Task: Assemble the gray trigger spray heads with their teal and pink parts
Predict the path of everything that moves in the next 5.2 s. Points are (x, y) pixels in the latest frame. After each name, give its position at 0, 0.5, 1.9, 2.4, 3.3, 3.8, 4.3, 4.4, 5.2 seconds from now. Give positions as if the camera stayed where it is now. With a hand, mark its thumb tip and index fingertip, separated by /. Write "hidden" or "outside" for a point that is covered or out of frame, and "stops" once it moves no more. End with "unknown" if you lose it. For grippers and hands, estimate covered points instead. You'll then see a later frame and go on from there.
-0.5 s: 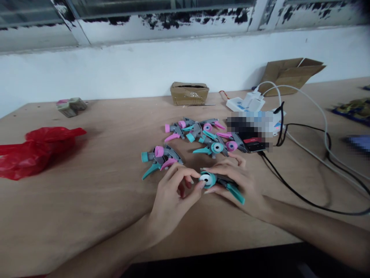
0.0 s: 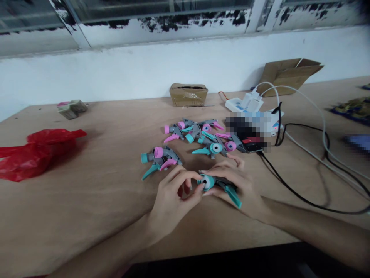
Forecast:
gray spray head with teal trigger and collar: (217, 184) (217, 186) (214, 184) (174, 159) (186, 152) stops
gray spray head with pink trigger and collar: (175, 131) (175, 131) (175, 131) (175, 131) (171, 121) (214, 182) (217, 183) (218, 186) (216, 188)
left hand: (200, 185)/(201, 182) (202, 185)/(202, 190) (210, 190)/(203, 178) (167, 151)/(160, 143) (168, 122)/(164, 115) (211, 183)/(204, 180) (206, 184)/(207, 179) (208, 189)/(206, 181) (210, 195)/(206, 184)
right hand: (207, 191)/(204, 176) (205, 191)/(203, 179) (207, 188)/(208, 174) (207, 197)/(215, 154) (213, 173)/(214, 157) (206, 202)/(208, 179) (206, 196)/(210, 179) (206, 199)/(209, 181) (205, 196)/(208, 187)

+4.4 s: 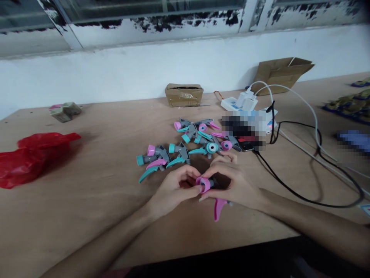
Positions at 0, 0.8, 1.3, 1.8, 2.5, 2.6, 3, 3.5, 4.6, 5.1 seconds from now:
gray spray head with pink trigger and collar: (214, 186) (212, 189) (211, 183) (215, 177) (212, 183) (213, 183) (214, 185) (213, 184) (175, 141) (178, 157)
small white washer: hidden hidden hidden (188, 170) (202, 180) (201, 181) (202, 183) hidden hidden hidden
left hand: (204, 189)/(202, 182) (207, 195)/(203, 185) (196, 186)/(194, 189) (186, 176)/(188, 180) (196, 181)/(191, 183) (197, 182)/(194, 180) (198, 186)/(200, 183) (199, 183)/(198, 182) (206, 225)/(198, 230) (210, 207)/(206, 214)
right hand: (202, 199)/(206, 181) (201, 197)/(204, 187) (200, 186)/(202, 181) (202, 184)/(201, 171) (205, 194)/(197, 173) (206, 195)/(198, 173) (205, 196)/(198, 177) (203, 193)/(198, 176) (162, 149)/(163, 136) (175, 133)/(175, 130)

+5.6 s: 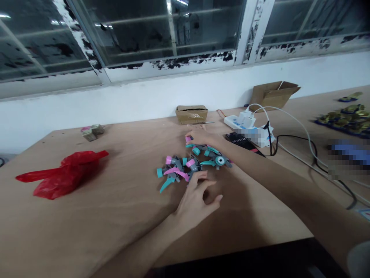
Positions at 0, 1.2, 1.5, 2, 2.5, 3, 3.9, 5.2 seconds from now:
gray spray head with pink trigger and collar: (193, 139) (234, 191) (225, 193) (222, 192) (224, 194) (224, 194) (224, 198) (225, 192)
left hand: (219, 199)/(218, 186) (215, 195)/(218, 192) (218, 196)/(214, 186) (216, 194)/(213, 188) (218, 200)/(214, 189) (219, 198)/(216, 188) (219, 203)/(215, 193) (214, 192)/(218, 191)
right hand: (186, 140)/(185, 135) (227, 198)/(221, 185) (218, 204)/(211, 190) (215, 207)/(211, 191) (215, 204)/(213, 195) (216, 203)/(215, 193) (217, 203)/(214, 196) (217, 202)/(217, 188)

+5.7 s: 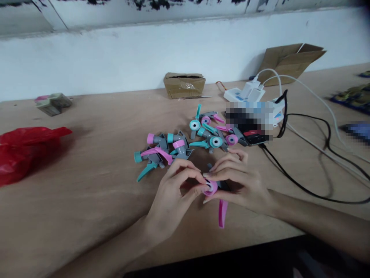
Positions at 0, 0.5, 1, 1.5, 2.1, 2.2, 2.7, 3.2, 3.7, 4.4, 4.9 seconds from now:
gray spray head with pink trigger and collar: (220, 188) (219, 170) (219, 184) (221, 184) (219, 185) (219, 185) (218, 182) (166, 133) (183, 161) stops
gray spray head with teal trigger and collar: (197, 126) (197, 126) (197, 126) (197, 126) (197, 126) (197, 126) (197, 126) (197, 126) (197, 126) (198, 107) (231, 163)
small white washer: (209, 186) (203, 179) (208, 180) (210, 183) hidden hidden hidden hidden hidden hidden hidden
left hand: (207, 186)/(206, 186) (192, 177)/(195, 179) (202, 185)/(211, 189) (204, 185)/(208, 183) (203, 185)/(204, 185) (204, 185)/(207, 184) (203, 182)/(204, 182) (217, 228)/(211, 227) (209, 196)/(209, 197) (200, 186)/(207, 182) (205, 192)/(214, 190)
right hand: (208, 200)/(209, 182) (210, 182)/(211, 164) (210, 196)/(208, 175) (209, 197)/(208, 176) (208, 197)/(204, 179) (207, 198)/(205, 178) (204, 193)/(203, 174) (157, 147)/(158, 132) (173, 130)/(173, 122) (194, 116)/(190, 106) (236, 189)/(230, 165)

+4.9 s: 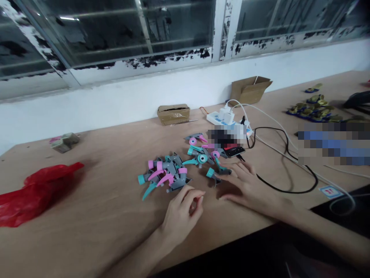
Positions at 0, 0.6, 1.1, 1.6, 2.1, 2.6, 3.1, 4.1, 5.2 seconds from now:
gray spray head with teal trigger and collar: (217, 175) (218, 185) (207, 192) (200, 197) (205, 199) (206, 196) (205, 191) stops
left hand: (198, 200)/(204, 198) (202, 199)/(207, 198) (197, 196)/(198, 189) (195, 202)/(195, 196) (200, 208)/(202, 203) (195, 208)/(200, 199) (191, 195)/(196, 196) (193, 191)/(189, 192) (194, 196)/(194, 197)
right hand: (223, 195)/(215, 177) (214, 188)/(211, 182) (204, 204)/(202, 190) (197, 208)/(198, 193) (200, 217)/(204, 197) (199, 206)/(206, 194) (198, 195)/(205, 191) (197, 201)/(198, 189) (197, 198)/(200, 189)

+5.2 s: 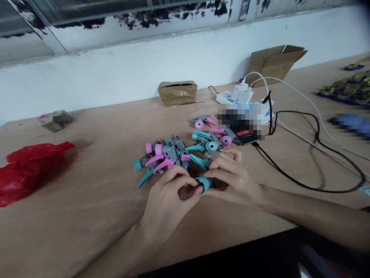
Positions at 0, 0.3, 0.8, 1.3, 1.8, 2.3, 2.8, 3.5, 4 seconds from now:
gray spray head with teal trigger and collar: (210, 182) (211, 182) (209, 183) (185, 146) (178, 149) stops
gray spray head with teal trigger and collar: (212, 147) (212, 147) (212, 147) (212, 147) (212, 147) (213, 149) (221, 184) (215, 198) (216, 195)
left hand: (198, 187)/(197, 189) (199, 187)/(198, 189) (197, 195)/(204, 187) (204, 219)/(209, 209) (213, 216)/(212, 209) (208, 198)/(207, 204) (205, 196)/(207, 189) (210, 205)/(206, 195) (210, 199)/(204, 190)
right hand: (202, 190)/(205, 180) (202, 189)/(204, 179) (203, 193)/(205, 181) (180, 163)/(184, 147) (195, 141)/(194, 134) (214, 156)/(210, 144) (220, 192)/(218, 178) (211, 204)/(211, 195) (212, 201)/(212, 192)

